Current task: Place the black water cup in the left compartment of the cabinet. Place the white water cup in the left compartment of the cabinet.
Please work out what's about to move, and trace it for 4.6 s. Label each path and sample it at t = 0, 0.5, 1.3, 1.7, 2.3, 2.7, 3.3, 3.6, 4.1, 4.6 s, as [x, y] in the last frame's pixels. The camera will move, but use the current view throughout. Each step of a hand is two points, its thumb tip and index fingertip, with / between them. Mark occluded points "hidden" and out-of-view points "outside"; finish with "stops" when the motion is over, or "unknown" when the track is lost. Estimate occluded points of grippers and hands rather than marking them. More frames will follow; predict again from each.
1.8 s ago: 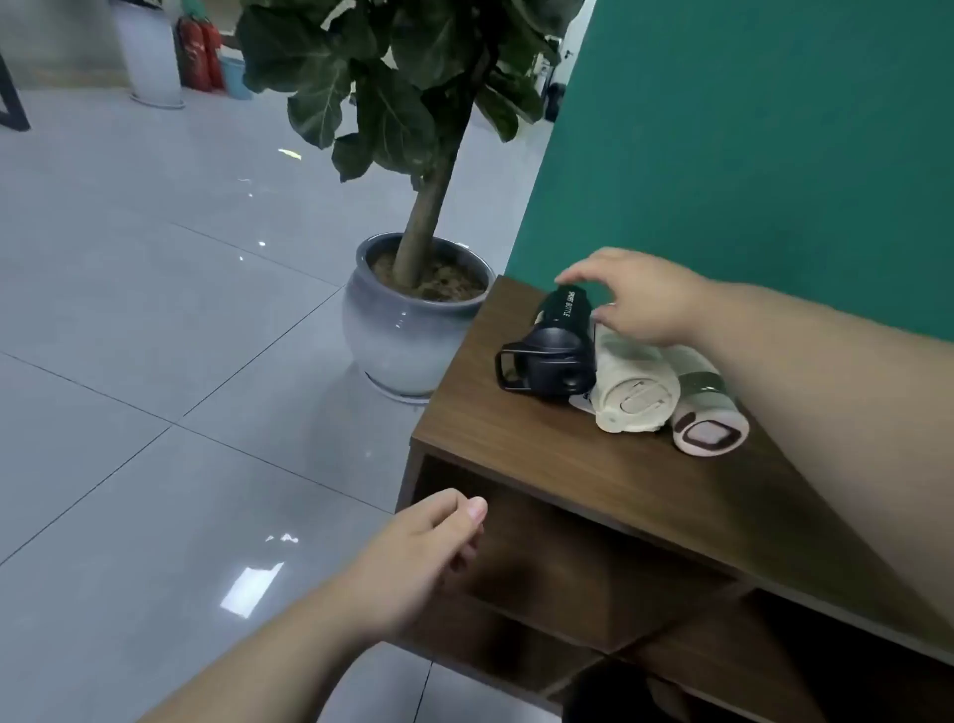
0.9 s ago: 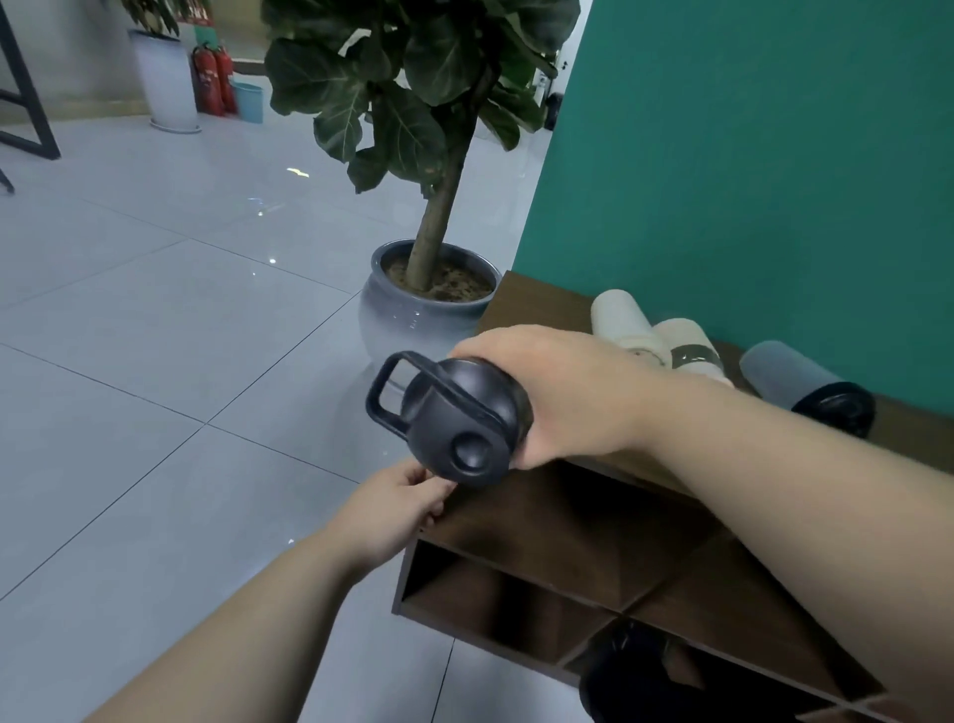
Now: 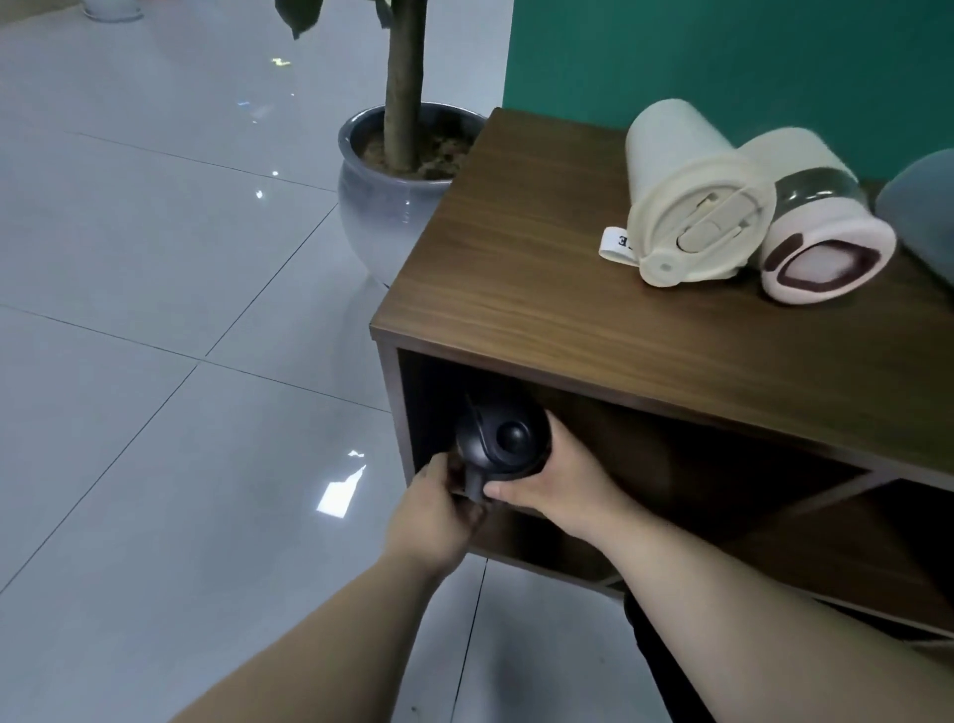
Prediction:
white lidded cup with strap: [689, 191] [689, 191] [689, 191] [689, 191] [689, 191] [672, 155] [795, 221] [758, 571] [646, 485] [639, 466]
left hand: [491, 498]/[471, 472] [488, 494]/[464, 458] [470, 493]/[450, 450] [466, 517]/[453, 508] [574, 501]/[564, 516] [557, 457]/[553, 472] [562, 498]/[534, 404] [674, 707]/[669, 520] [628, 575]/[606, 490] [641, 524]/[596, 469]
right hand: [485, 501]/[501, 424] [488, 482]/[507, 411] [469, 499]/[522, 441] [562, 531]/[551, 456] [653, 235]/[785, 146] [619, 219]/[728, 130] [882, 241]/outside [882, 719]/[830, 406] [632, 562]/[699, 437] [631, 490]/[676, 426]

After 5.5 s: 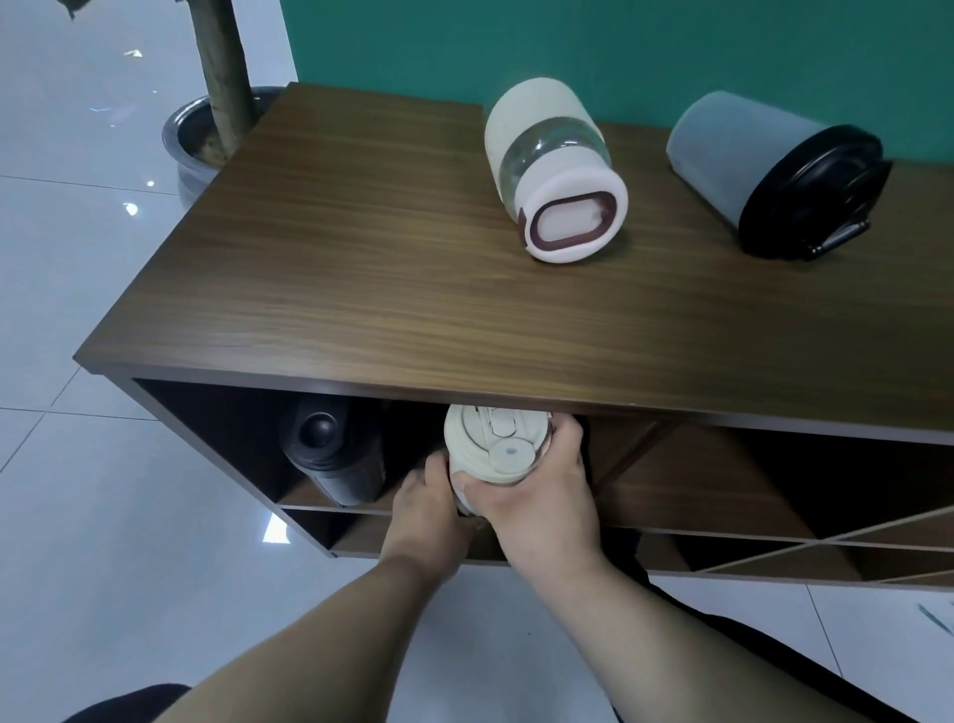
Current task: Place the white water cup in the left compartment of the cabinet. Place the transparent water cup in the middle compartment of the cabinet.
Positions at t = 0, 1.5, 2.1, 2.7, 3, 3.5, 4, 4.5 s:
transparent cup with pink lid and cream sleeve: [553, 168] [553, 168] [609, 189] [736, 555] [679, 497] [666, 473] [671, 476] [682, 477]
left hand: [468, 512]/[448, 468] [515, 503]/[521, 491] [539, 521]/[548, 508] [685, 643]/[670, 526] [661, 559]/[645, 496] [648, 517]/[617, 487] [640, 518]/[619, 479] [664, 533]/[647, 482]
right hand: [448, 482]/[527, 418] [519, 212]/[648, 170] [686, 186]/[759, 104] [746, 576]/[758, 440] [693, 517]/[687, 435] [677, 484]/[672, 436] [672, 494]/[702, 442] [688, 522]/[725, 439]

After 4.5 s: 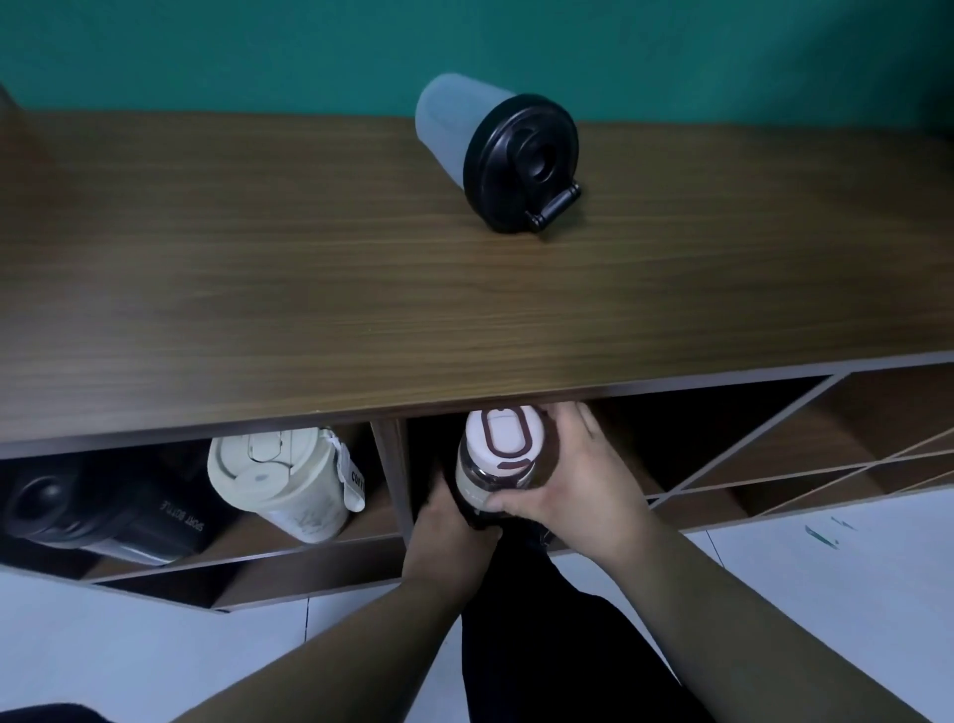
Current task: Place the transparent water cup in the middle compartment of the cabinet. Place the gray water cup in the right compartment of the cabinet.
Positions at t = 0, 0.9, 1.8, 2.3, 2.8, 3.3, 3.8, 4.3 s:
gray shaker cup with black lid: [498, 151] [498, 151] [627, 326] [646, 488] [609, 453] [609, 450] [616, 450] [617, 449]
left hand: [498, 520]/[483, 472] [409, 263]/[379, 324] [484, 413]/[427, 256] [662, 585]/[623, 461] [606, 505]/[570, 441] [609, 499]/[560, 438] [633, 501]/[589, 426] [624, 490]/[588, 441]
right hand: [484, 509]/[525, 417] [475, 156]/[608, 153] [717, 377]/[780, 178] [656, 559]/[709, 408] [610, 476]/[630, 403] [623, 468]/[626, 403] [613, 480]/[637, 387] [617, 470]/[631, 397]

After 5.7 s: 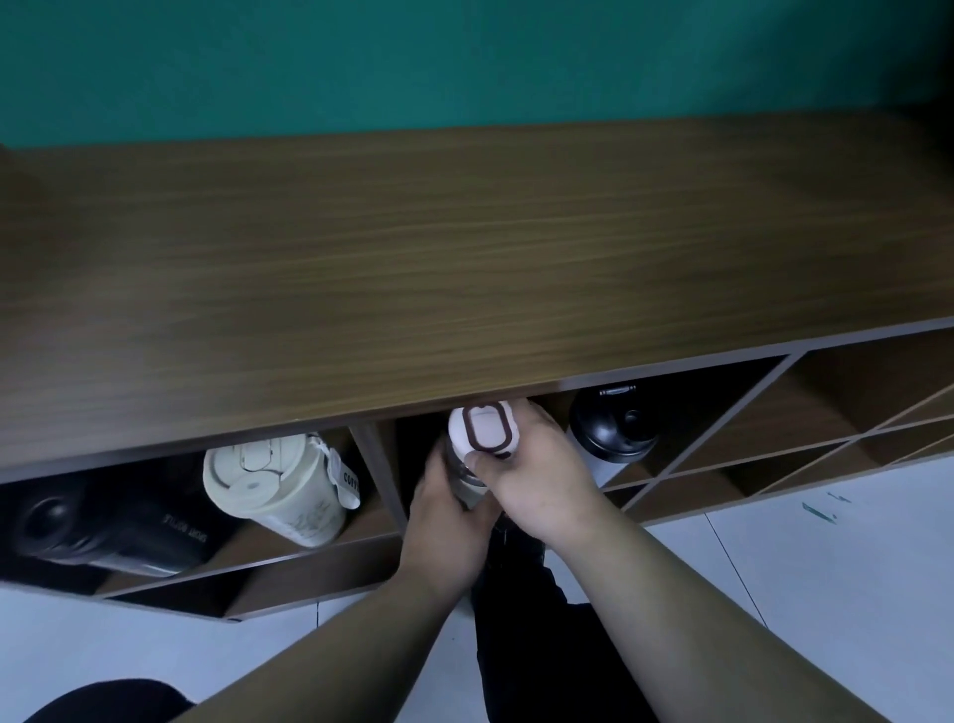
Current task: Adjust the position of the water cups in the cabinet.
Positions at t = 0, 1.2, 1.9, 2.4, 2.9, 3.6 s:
white lidded cup with strap: [279, 487] [279, 487] [284, 481] [290, 481] [230, 498] [240, 486]
left hand: [507, 486]/[462, 434] [335, 627]/[356, 587] [297, 533]/[274, 481] [289, 522]/[273, 477] [262, 587]/[263, 563] [129, 573]/[89, 541]
right hand: [468, 451]/[478, 412] [247, 564]/[283, 440] [233, 521]/[238, 467] [226, 522]/[249, 454] [157, 565]/[193, 446] [14, 589]/[106, 468]

